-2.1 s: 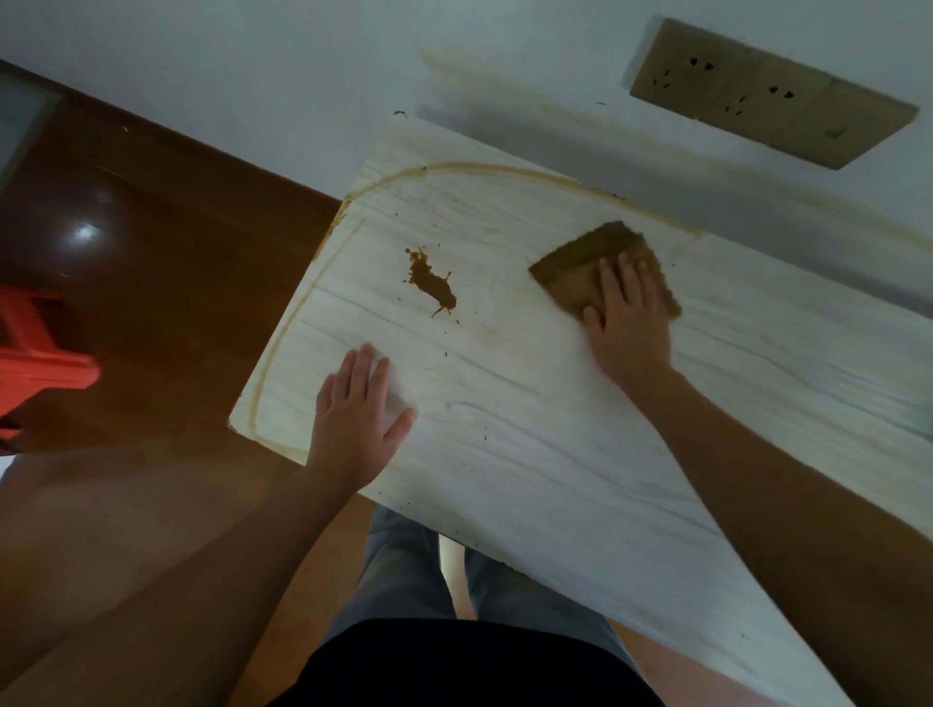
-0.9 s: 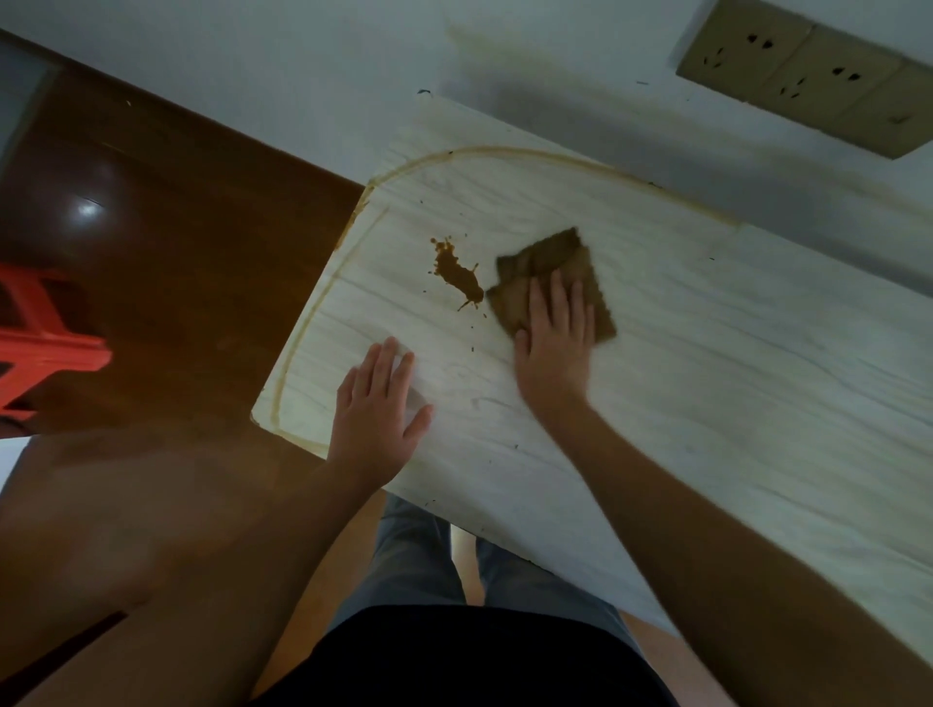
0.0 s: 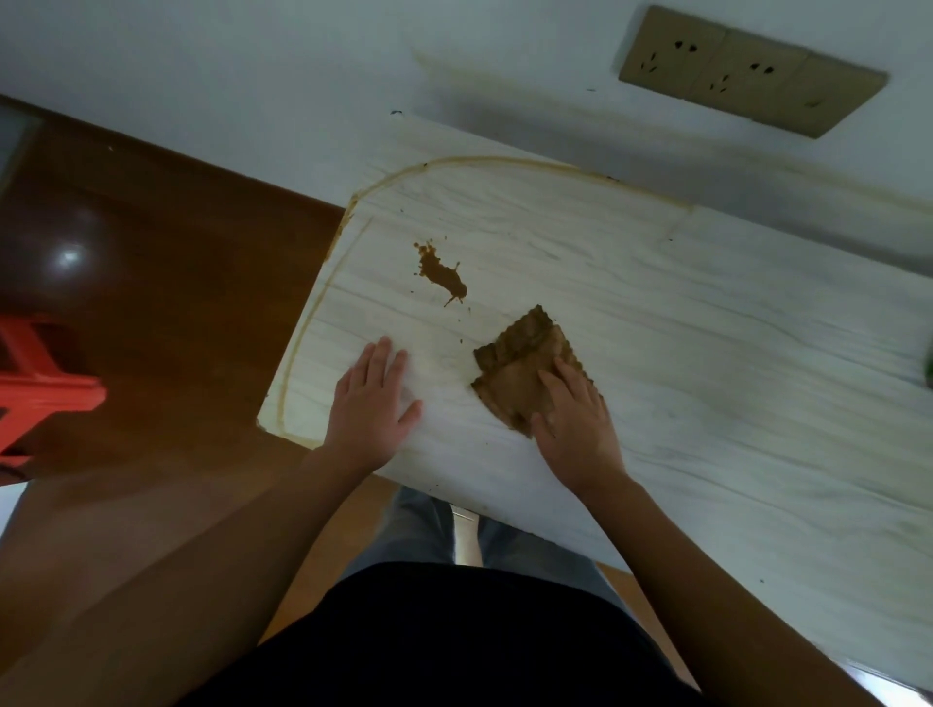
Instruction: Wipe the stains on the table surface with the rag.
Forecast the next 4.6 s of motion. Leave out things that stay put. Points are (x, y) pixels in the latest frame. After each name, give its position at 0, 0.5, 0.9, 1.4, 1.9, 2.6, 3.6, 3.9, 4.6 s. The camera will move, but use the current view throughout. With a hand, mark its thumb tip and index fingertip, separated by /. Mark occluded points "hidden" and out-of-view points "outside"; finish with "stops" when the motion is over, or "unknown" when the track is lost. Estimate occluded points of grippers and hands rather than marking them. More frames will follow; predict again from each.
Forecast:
brown rag: (532, 372) (522, 373) (527, 374) (529, 375) (587, 392) (868, 312) (671, 371) (663, 368) (661, 375)
left hand: (420, 400)/(399, 349) (419, 402)/(398, 354) (409, 403)/(399, 355) (510, 388)/(507, 358) (566, 368)/(569, 364) (845, 180)/(836, 164) (633, 359)/(637, 353) (617, 387)/(617, 380) (621, 333)/(622, 330)
right hand: (537, 411)/(544, 373) (520, 381)/(516, 362) (549, 395)/(550, 390) (561, 400)/(557, 392) (625, 377)/(622, 363) outside (707, 389)/(702, 384) (691, 393)/(693, 388) (705, 346)/(704, 338)

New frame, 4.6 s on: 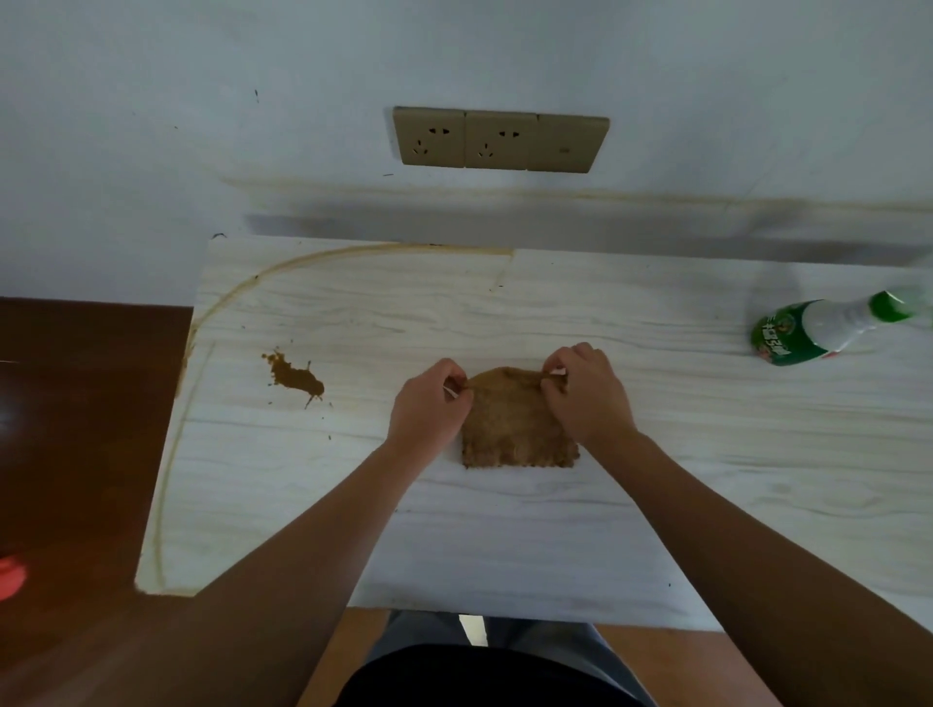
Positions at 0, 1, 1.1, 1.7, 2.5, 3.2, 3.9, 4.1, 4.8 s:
brown rag: (516, 418) (367, 372) (384, 405) (452, 300) (464, 284) (396, 260) (455, 283) (392, 266) (499, 274)
left hand: (467, 391)/(467, 388) (316, 482)/(289, 442) (315, 479)/(290, 439) (325, 485)/(299, 437) stops
right hand: (548, 380)/(547, 371) (359, 409)/(358, 366) (373, 441)/(374, 394) (427, 320)/(443, 283) (443, 314)/(450, 274) (369, 274)/(381, 237) (433, 310)/(446, 272) (365, 291)/(375, 251) (471, 294)/(487, 253)

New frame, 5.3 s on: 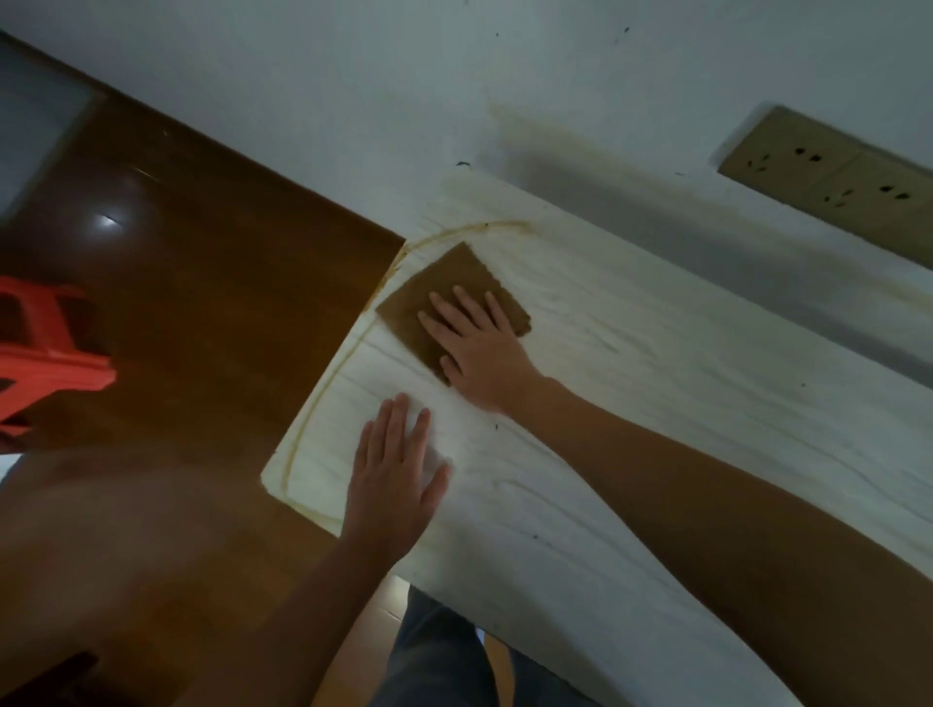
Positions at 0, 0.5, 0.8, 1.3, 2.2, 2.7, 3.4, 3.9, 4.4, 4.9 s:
brown rag: (453, 311) (447, 233) (412, 290) (445, 264) (478, 337) (604, 524) (634, 357) (581, 551) (594, 440) (656, 619)
left hand: (445, 463)/(422, 411) (443, 463)/(420, 412) (409, 467)/(393, 421) (403, 466)/(392, 415) (401, 473)/(393, 416) (400, 477)/(391, 417) (399, 477)/(391, 418) (399, 475)/(391, 417) (406, 473)/(393, 417) (425, 482)/(396, 418)
right hand: (448, 360)/(432, 316) (426, 275)/(426, 230) (409, 331)/(395, 289) (428, 306)/(430, 261) (446, 370)/(461, 323) (568, 554)/(598, 505) (596, 378)/(624, 339) (538, 578)/(572, 525) (553, 463)/(583, 418) (614, 649)/(649, 597)

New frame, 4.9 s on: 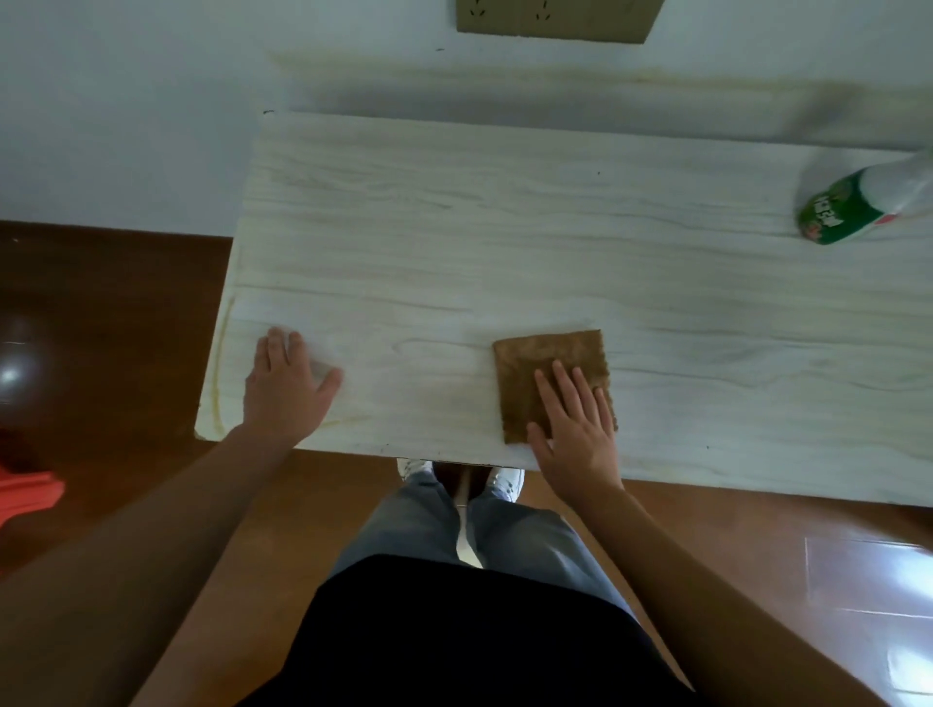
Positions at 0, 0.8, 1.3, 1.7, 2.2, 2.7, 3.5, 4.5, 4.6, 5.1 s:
brown rag: (554, 385) (367, 378) (314, 292) (305, 310) (340, 322) (328, 217) (255, 324) (276, 225) (282, 203) (231, 380)
left hand: (338, 370)/(293, 333) (291, 378)/(293, 342) (241, 260)/(246, 223) (249, 265)/(254, 227) (261, 304)/(270, 267) (225, 216)/(240, 195) (251, 212)/(286, 187) (245, 177)/(282, 170) (247, 170)/(286, 165) (237, 215)/(283, 210)
right hand: (533, 423)/(544, 373) (337, 408)/(355, 363) (294, 319)/(304, 276) (279, 341)/(297, 299) (314, 348)/(338, 307) (292, 234)/(323, 201) (218, 322)/(266, 306) (233, 212)/(273, 199) (237, 192)/(277, 176) (199, 369)/(245, 377)

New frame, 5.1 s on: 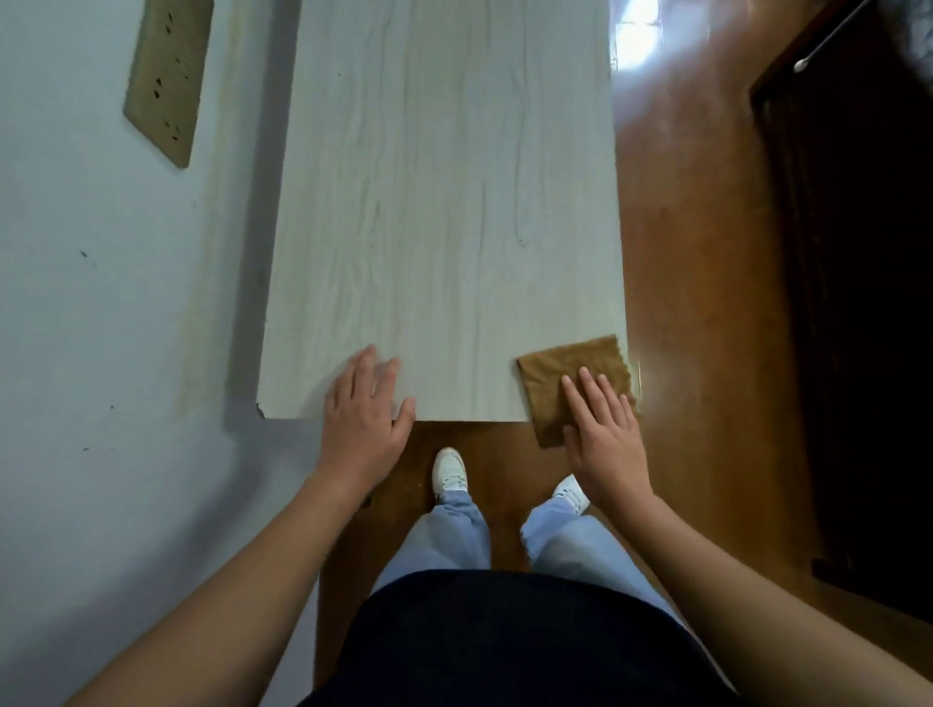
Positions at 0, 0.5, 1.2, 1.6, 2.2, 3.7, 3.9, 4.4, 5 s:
brown rag: (577, 389) (526, 387) (598, 284) (597, 307) (596, 321) (578, 152) (577, 87) outside (578, 45)
left hand: (408, 402)/(391, 366) (460, 408)/(445, 371) (540, 379)/(501, 355) (560, 391)/(519, 370) (562, 379)/(522, 359) (570, 246)/(522, 256) (572, 197)/(526, 204) (570, 104)/(528, 118) (569, 104)/(531, 112)
right hand: (570, 426)/(571, 379) (514, 431)/(515, 382) (606, 312)/(591, 274) (609, 347)/(580, 309) (614, 352)/(585, 313) (604, 170)/(566, 156) (592, 110)/(564, 84) outside (610, 65)/(575, 51)

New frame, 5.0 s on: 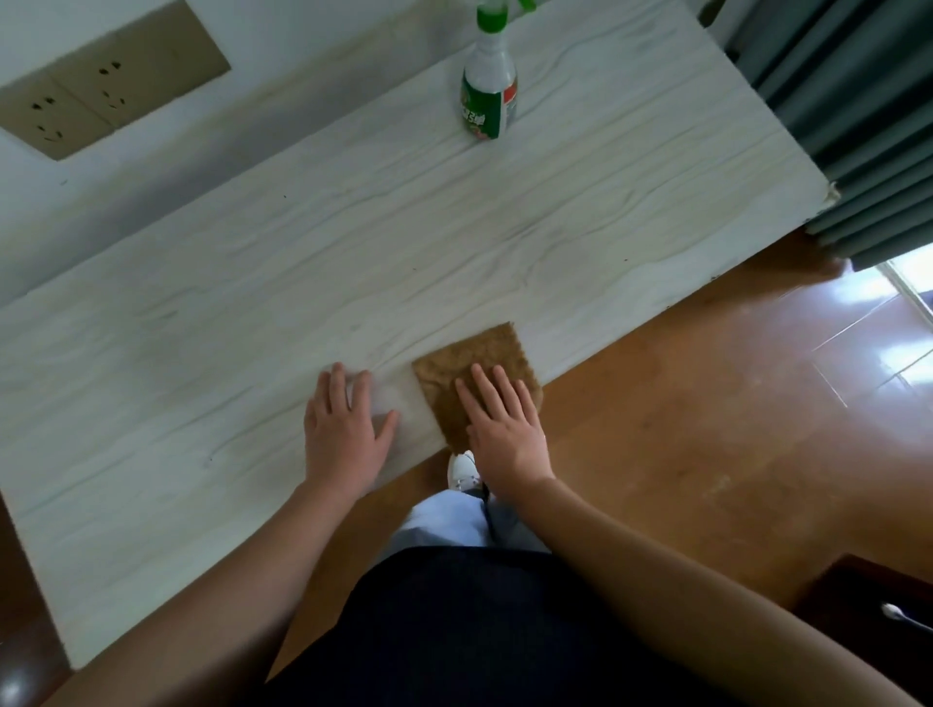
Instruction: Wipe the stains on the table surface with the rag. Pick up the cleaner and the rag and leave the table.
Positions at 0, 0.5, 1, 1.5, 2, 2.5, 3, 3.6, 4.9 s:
brown rag: (477, 383) (568, 331) (704, 248) (569, 263) (657, 210) (656, 215) (603, 164) (730, 190) (850, 334)
green and white spray cleaner bottle: (488, 83) (488, 83) (488, 83) (488, 83) (488, 83) (478, 78) (521, 150) (622, 199) (849, 567)
left hand: (393, 416)/(366, 383) (468, 374)/(444, 338) (533, 340)/(496, 309) (519, 313)/(482, 288) (513, 252)/(473, 226) (529, 76)/(472, 73) (571, 138)/(527, 143) (678, 186)/(626, 187) (898, 522)/(870, 556)
right hand: (477, 430)/(466, 385) (564, 366)/(562, 320) (699, 285)/(690, 246) (563, 300)/(542, 260) (641, 237)/(640, 195) (643, 259)/(628, 213) (610, 203)/(583, 172) (750, 221)/(735, 198) (873, 335)/(860, 331)

